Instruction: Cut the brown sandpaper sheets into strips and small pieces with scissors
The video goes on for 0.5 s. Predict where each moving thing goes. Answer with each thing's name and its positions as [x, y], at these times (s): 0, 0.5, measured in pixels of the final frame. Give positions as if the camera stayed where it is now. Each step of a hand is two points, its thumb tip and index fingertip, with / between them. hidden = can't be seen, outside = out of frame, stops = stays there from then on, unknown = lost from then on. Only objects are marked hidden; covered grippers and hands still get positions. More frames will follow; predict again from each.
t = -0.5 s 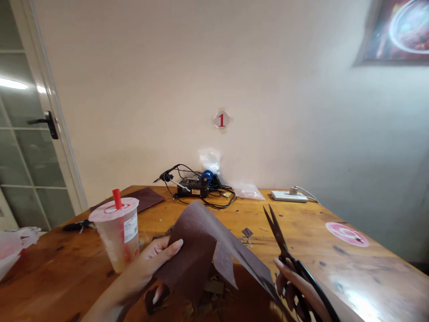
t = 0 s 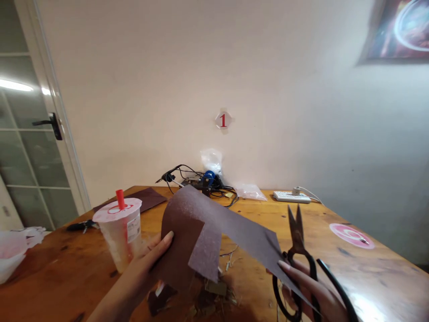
brown sandpaper sheet: [214, 231] [253, 217]
black-handled scissors: [299, 259] [369, 259]
left hand: [181, 233]/[186, 237] [162, 218]/[191, 232]
right hand: [278, 258]/[276, 273] [309, 251]/[322, 265]

